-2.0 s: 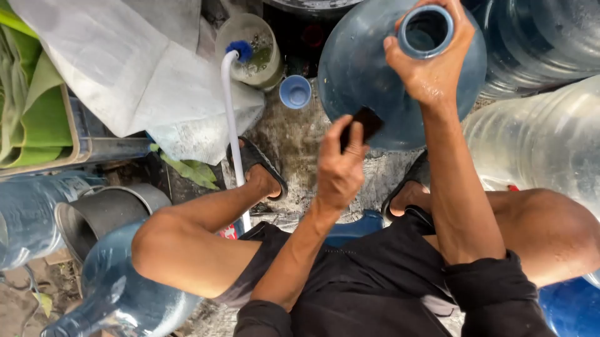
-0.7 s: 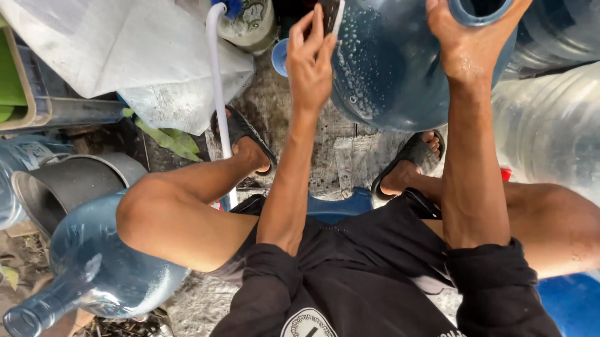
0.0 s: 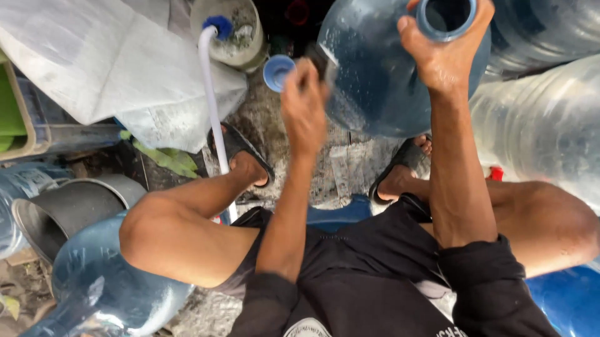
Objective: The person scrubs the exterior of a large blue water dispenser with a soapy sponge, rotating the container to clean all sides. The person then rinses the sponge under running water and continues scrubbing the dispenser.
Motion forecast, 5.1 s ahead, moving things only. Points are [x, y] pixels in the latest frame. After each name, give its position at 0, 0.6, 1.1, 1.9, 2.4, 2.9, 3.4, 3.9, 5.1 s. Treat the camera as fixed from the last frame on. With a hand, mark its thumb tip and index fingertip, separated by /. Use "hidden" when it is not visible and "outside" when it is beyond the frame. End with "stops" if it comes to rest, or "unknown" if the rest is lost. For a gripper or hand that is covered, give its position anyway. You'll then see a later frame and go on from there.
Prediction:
large blue water jug: [403, 54] [400, 56] [372, 70] [363, 60] [367, 63] [366, 70] [363, 60] [362, 61] [350, 67]
dark rectangular scrub brush: [321, 64] [349, 138] [316, 91] [345, 87] [317, 63] [316, 54] [304, 77] [286, 96] [272, 94]
left hand: [320, 89]/[323, 79] [345, 134]/[321, 124] [319, 106]/[301, 88] [329, 106]/[353, 82] [325, 77]/[317, 49] [320, 70]/[316, 36] [312, 91]/[308, 59] [295, 103]/[274, 77] [280, 108]/[262, 90]
right hand: [403, 18]/[430, 4] [403, 20]/[423, 12] [362, 60]/[375, 34] [356, 45]/[370, 22] [341, 35]/[373, 4] [343, 32]/[363, 10] [347, 36]/[368, 15] [347, 32]/[364, 10] [333, 33]/[354, 18]

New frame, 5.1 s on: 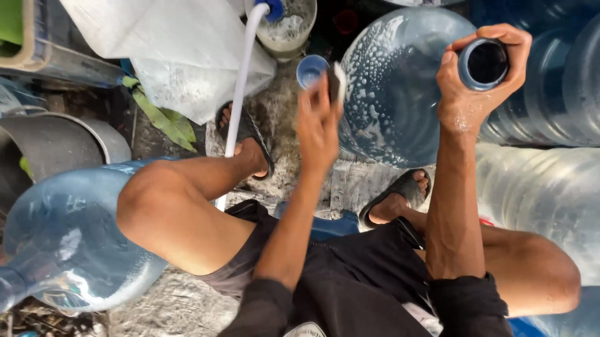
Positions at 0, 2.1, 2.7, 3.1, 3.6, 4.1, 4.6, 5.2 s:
large blue water jug: [412, 84] [416, 85] [425, 86] [425, 86] [423, 86] [428, 87] [425, 94] [435, 90]
dark rectangular scrub brush: [335, 86] [334, 96] [394, 137] [397, 150] [464, 130] [523, 134] [474, 164] [440, 171]
left hand: [337, 102]/[325, 79] [342, 125]/[325, 109] [392, 149]/[400, 121] [401, 121]/[419, 101] [502, 65]/[499, 68] [500, 66]/[507, 66] [505, 67]/[512, 67] [512, 68]/[522, 67]
right hand: [449, 48]/[480, 41] [450, 48]/[471, 53] [411, 164]/[458, 117] [370, 171]/[419, 120] [433, 148]/[504, 104] [472, 146]/[531, 130] [448, 168]/[483, 160] [420, 181]/[453, 173]

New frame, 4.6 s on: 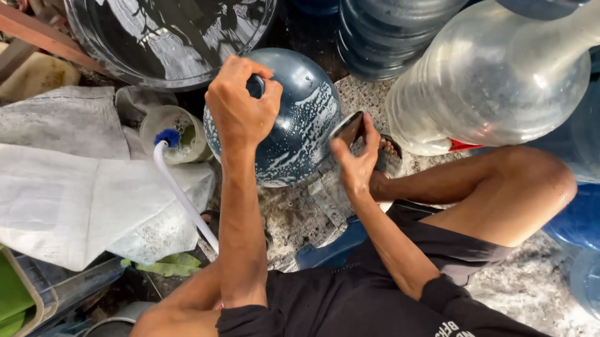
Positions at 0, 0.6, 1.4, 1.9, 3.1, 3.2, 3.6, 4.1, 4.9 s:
large blue water jug: [274, 116] [275, 109] [272, 111] [272, 112] [273, 131] [268, 134] [266, 134] [260, 133] [265, 139]
dark rectangular scrub brush: [348, 129] [337, 152] [346, 123] [342, 102] [339, 119] [336, 133] [342, 132] [325, 103] [320, 82]
left hand: [264, 78]/[267, 76] [266, 76]/[268, 73] [265, 74]/[266, 73] [262, 75]/[265, 76] [264, 107]/[253, 100] [265, 108]/[253, 100] [264, 111]/[249, 101] [260, 118]/[244, 107] [262, 118]/[246, 107]
right hand: [327, 152]/[358, 118] [323, 176]/[354, 141] [335, 141]/[356, 108] [335, 119]/[352, 87] [345, 115]/[345, 94] [323, 156]/[345, 107] [335, 151]/[354, 117] [318, 134]/[335, 86] [309, 119]/[314, 72]

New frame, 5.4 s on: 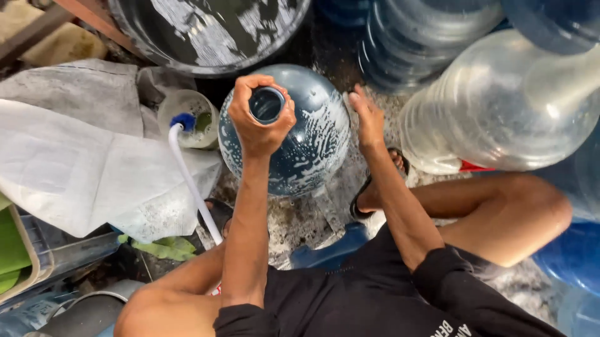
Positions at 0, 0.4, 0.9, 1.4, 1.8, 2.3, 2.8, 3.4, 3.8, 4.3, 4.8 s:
large blue water jug: [284, 129] [284, 131] [284, 142] [283, 133] [278, 142] [276, 146] [275, 144] [278, 152] stops
dark rectangular scrub brush: [352, 103] [352, 132] [342, 133] [349, 152] [339, 107] [326, 111] [307, 88] [305, 115] [296, 88] [281, 93] [263, 99]
left hand: [292, 99]/[274, 83] [286, 106]/[270, 102] [290, 131]/[276, 124] [286, 126]/[273, 118] [284, 135]/[270, 126] [282, 135]/[270, 126] [281, 136]/[267, 122] [282, 141]/[264, 125] [279, 139]/[261, 123] [279, 142]/[259, 126] [281, 148]/[262, 131]
right hand: [351, 108]/[357, 82] [356, 141]/[365, 114] [347, 132]/[356, 105] [349, 166]/[363, 138] [319, 141]/[344, 93] [314, 146]/[324, 97] [298, 116]/[304, 71] [297, 125]/[307, 77] [278, 108]/[289, 64] [268, 110]/[272, 71] [252, 110]/[255, 74]

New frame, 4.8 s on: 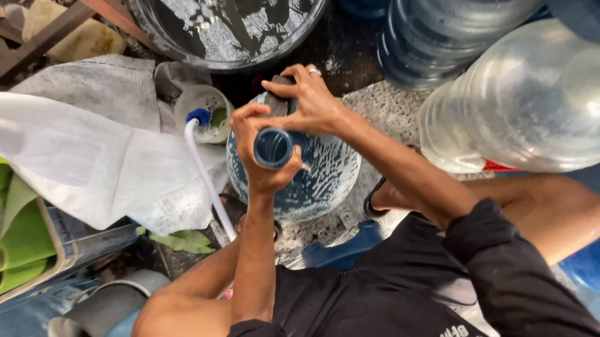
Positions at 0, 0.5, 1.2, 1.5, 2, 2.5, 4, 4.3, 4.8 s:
large blue water jug: [293, 154] [290, 149] [292, 145] [296, 145] [297, 148] [293, 161] [322, 125] [318, 115] [315, 123]
dark rectangular scrub brush: [277, 97] [315, 102] [356, 123] [362, 132] [343, 110] [343, 116] [373, 99] [375, 82] [349, 63]
left hand: [296, 149]/[276, 132] [297, 139]/[275, 124] [295, 140]/[273, 128] [295, 139]/[274, 129] [294, 138]/[274, 129] [291, 135]/[275, 132] [321, 115]/[312, 104] [320, 113]/[316, 99] [319, 116]/[311, 101]
right hand: [266, 109]/[270, 71] [303, 117]/[312, 68] [352, 127]/[356, 98] [364, 130]/[364, 113] [333, 118]/[345, 82] [332, 122]/[347, 89] [378, 92]/[381, 77] [365, 97]/[373, 68] [344, 70]/[347, 50]

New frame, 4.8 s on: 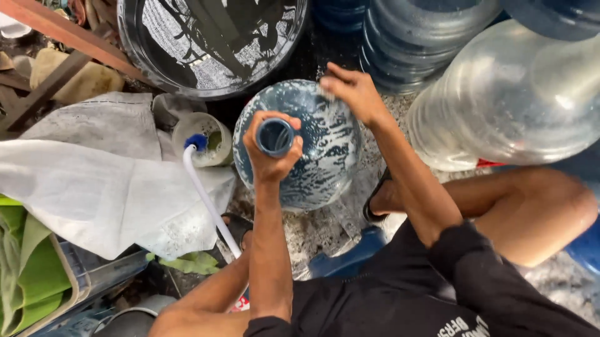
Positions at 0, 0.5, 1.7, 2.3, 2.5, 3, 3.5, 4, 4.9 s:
large blue water jug: [296, 144] [291, 144] [293, 144] [288, 146] [287, 145] [288, 143] [283, 142] [286, 145] [284, 139]
dark rectangular scrub brush: [328, 82] [315, 93] [337, 119] [354, 113] [342, 127] [318, 188] [339, 122] [340, 111] [348, 157]
left hand: [300, 137]/[290, 125] [299, 135]/[287, 120] [300, 129]/[286, 117] [298, 130]/[283, 116] [298, 134]/[283, 118] [299, 132]/[283, 114] [300, 131]/[281, 113] [300, 127]/[283, 109] [299, 110]/[278, 98]
right hand: [323, 90]/[326, 70] [305, 108]/[312, 69] [329, 119]/[342, 80] [336, 136]/[353, 93] [329, 160]/[339, 108] [323, 220]/[300, 195] [327, 171]/[325, 122] [323, 153]/[327, 105] [341, 167]/[359, 130]

